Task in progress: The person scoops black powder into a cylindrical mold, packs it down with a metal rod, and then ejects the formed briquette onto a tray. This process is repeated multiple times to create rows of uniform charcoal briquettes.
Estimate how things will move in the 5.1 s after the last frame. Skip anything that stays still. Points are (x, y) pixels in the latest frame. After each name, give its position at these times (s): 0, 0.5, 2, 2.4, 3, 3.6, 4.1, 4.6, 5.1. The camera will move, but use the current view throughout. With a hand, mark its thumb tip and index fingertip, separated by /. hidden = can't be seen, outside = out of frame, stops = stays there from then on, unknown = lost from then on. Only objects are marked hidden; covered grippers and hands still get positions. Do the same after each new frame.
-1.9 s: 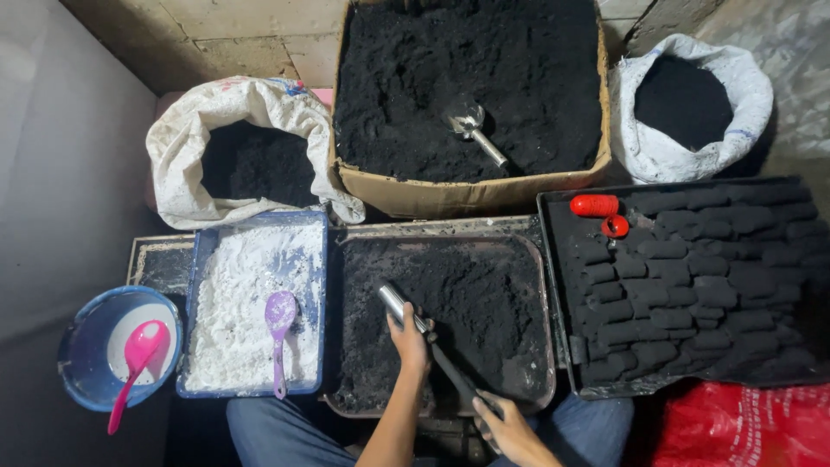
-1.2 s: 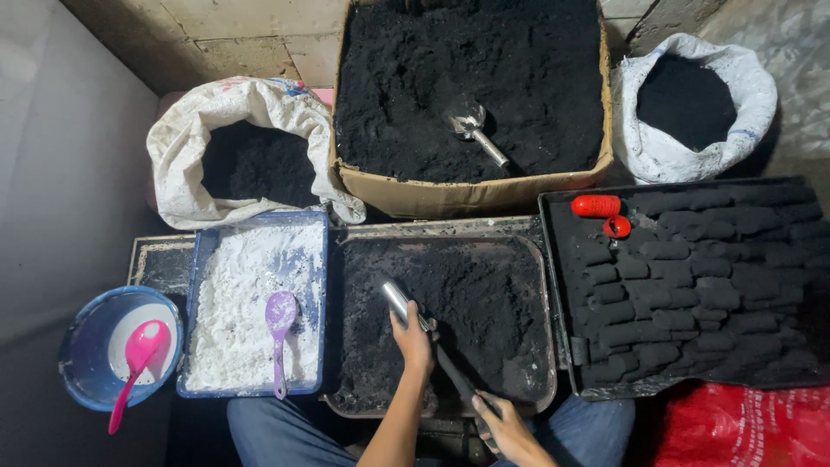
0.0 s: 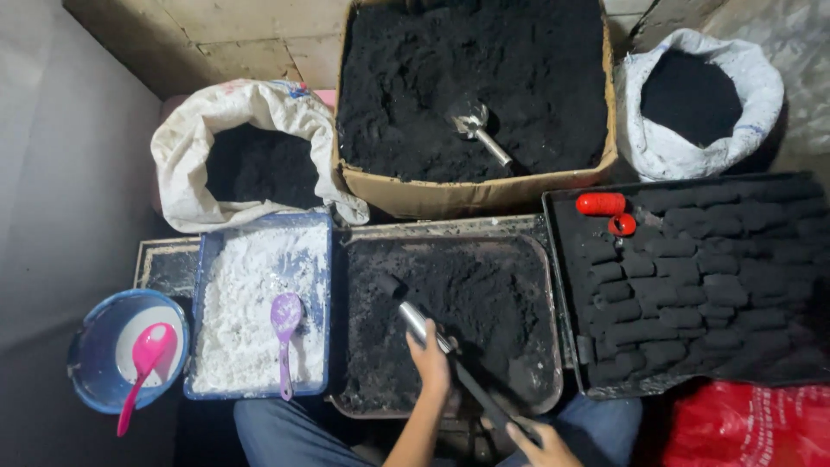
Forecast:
silver metal tube mold: (423, 327) (368, 339) (389, 350) (389, 350) (400, 343) (393, 351) (387, 350) (384, 337) (370, 329)
long dark metal rod: (490, 406) (492, 318) (459, 253) stops
black cylindrical charcoal briquette: (392, 285) (392, 285) (493, 308) (545, 318) (659, 322) hidden hidden hidden hidden
left hand: (428, 322)/(420, 322) (380, 341)/(355, 338) (474, 324)/(476, 266) (534, 345)/(527, 285) (424, 315)/(415, 308) (406, 323)/(407, 323) (390, 332)/(380, 324) (394, 348)/(375, 325) (370, 332)/(358, 316)
right hand: (509, 424)/(512, 420) (539, 354)/(551, 331) (473, 306)/(492, 297) (526, 318)/(537, 313) (654, 338)/(653, 309) (646, 380)/(632, 341) (647, 371)/(649, 345) (568, 374)/(588, 335) (458, 313)/(490, 277)

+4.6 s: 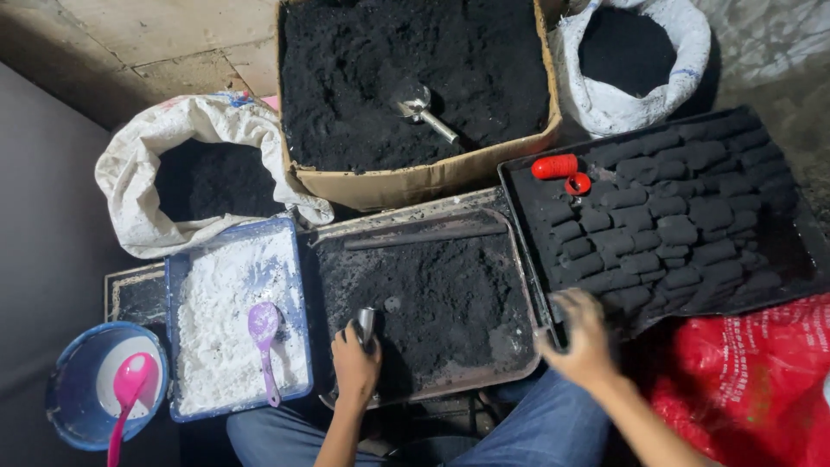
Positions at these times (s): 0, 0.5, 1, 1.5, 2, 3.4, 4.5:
silver metal tube mold: (364, 331) (349, 325) (374, 294) (330, 335) (337, 339) (344, 344) (405, 316)
left hand: (373, 339)/(351, 320) (347, 328)/(334, 315) (368, 293)/(360, 279) (322, 338)/(303, 323) (331, 343)/(316, 327) (357, 333)/(341, 320) (409, 330)/(400, 297)
right hand: (538, 334)/(551, 293) (429, 295)/(455, 255) (414, 351)/(415, 276) (343, 370)/(326, 345) (395, 307)/(393, 277) (373, 360)/(360, 328) (396, 327)/(402, 301)

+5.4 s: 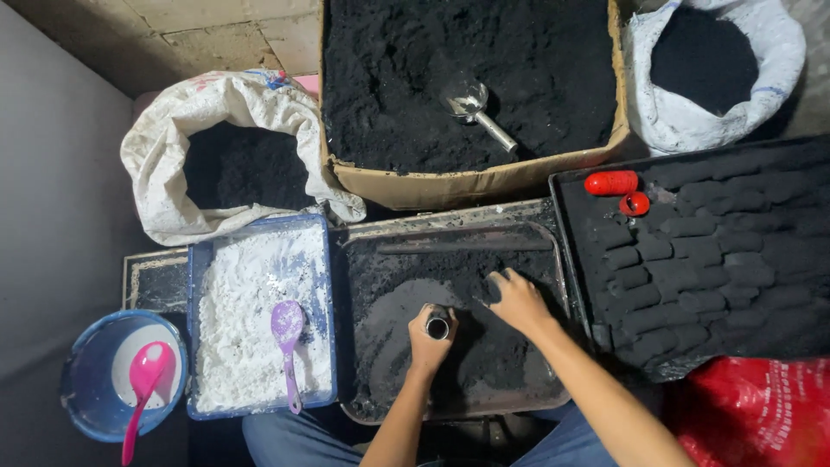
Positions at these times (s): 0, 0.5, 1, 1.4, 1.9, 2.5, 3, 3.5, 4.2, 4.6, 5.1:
right hand: (491, 302)/(491, 276) (494, 295)/(496, 287) (494, 278)/(505, 302) (495, 286)/(503, 297) (500, 292)/(519, 285) (501, 297)/(507, 300) (519, 276)/(510, 305) (506, 271)/(508, 291) (518, 272)/(514, 302) (517, 277)/(508, 283) (440, 337)/(443, 311)

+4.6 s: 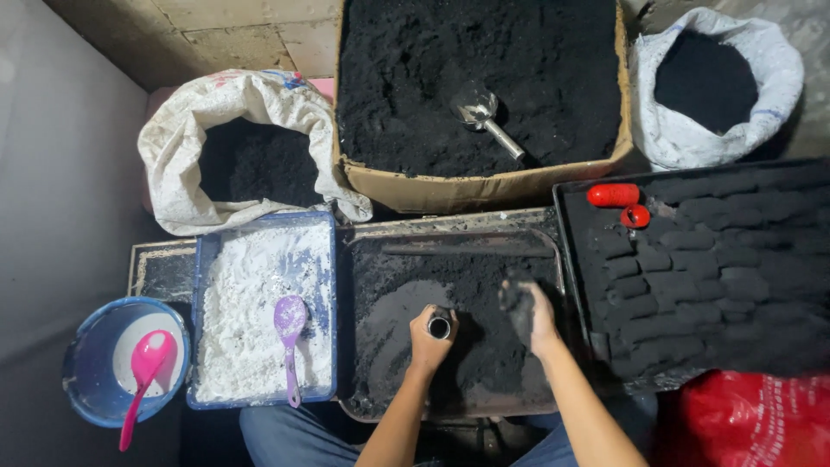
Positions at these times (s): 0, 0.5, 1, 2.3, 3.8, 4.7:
right hand: (520, 279)/(511, 285) (445, 334)/(448, 309) (442, 345)/(438, 321) (482, 310)/(500, 279) (463, 296)/(462, 292) (462, 293)/(475, 298)

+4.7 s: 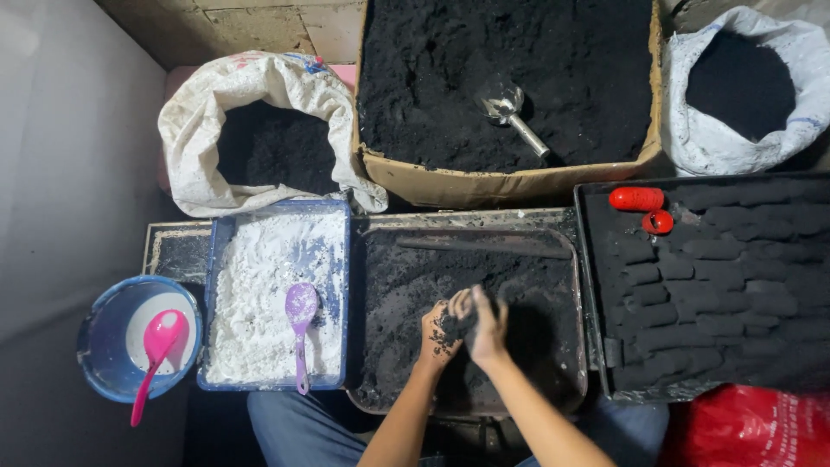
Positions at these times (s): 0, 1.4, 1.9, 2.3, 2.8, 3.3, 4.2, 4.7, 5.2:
long dark metal rod: (484, 246) (484, 246) (484, 246) (483, 248) (482, 251) (596, 286) (488, 341) (482, 352) (511, 352)
left hand: (470, 306)/(457, 323) (458, 339)/(453, 313) (466, 323)/(458, 323) (464, 321)/(458, 325) (465, 318)/(458, 318) (465, 322)/(457, 321) (462, 325)/(459, 320) (468, 326)/(459, 328) (476, 319)/(452, 329)
right hand: (477, 291)/(489, 297) (449, 326)/(446, 306) (482, 297)/(480, 280) (464, 257)/(466, 240) (473, 266)/(470, 243) (565, 263)/(574, 298) (452, 328)/(471, 355) (448, 337)/(469, 355) (472, 334)/(483, 368)

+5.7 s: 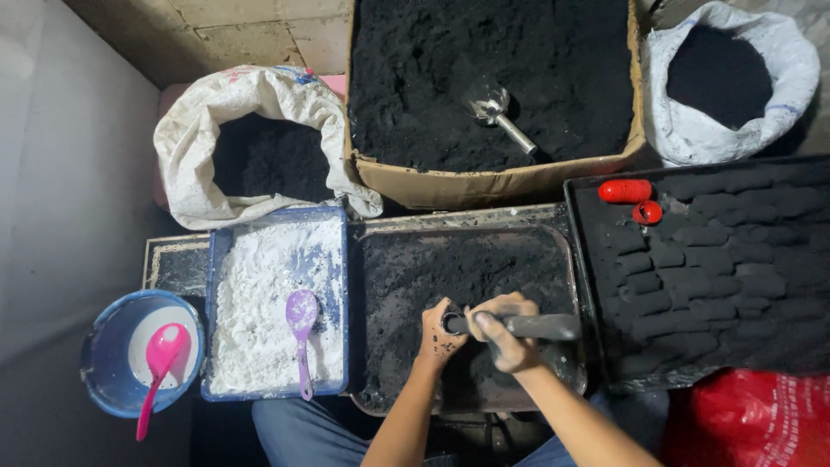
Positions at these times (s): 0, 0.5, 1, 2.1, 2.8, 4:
long dark metal rod: (511, 326) (469, 346) (489, 329) (473, 337) (472, 323) (460, 334)
left hand: (467, 310)/(458, 322) (458, 311)/(448, 324) (467, 318)/(444, 323) (474, 322)/(487, 325) (474, 329)/(465, 335) (464, 321)/(459, 312)
right hand: (474, 315)/(476, 338) (433, 331)/(448, 354) (456, 321)/(460, 342) (438, 331)/(453, 341) (444, 335)/(460, 345) (436, 340)/(471, 356)

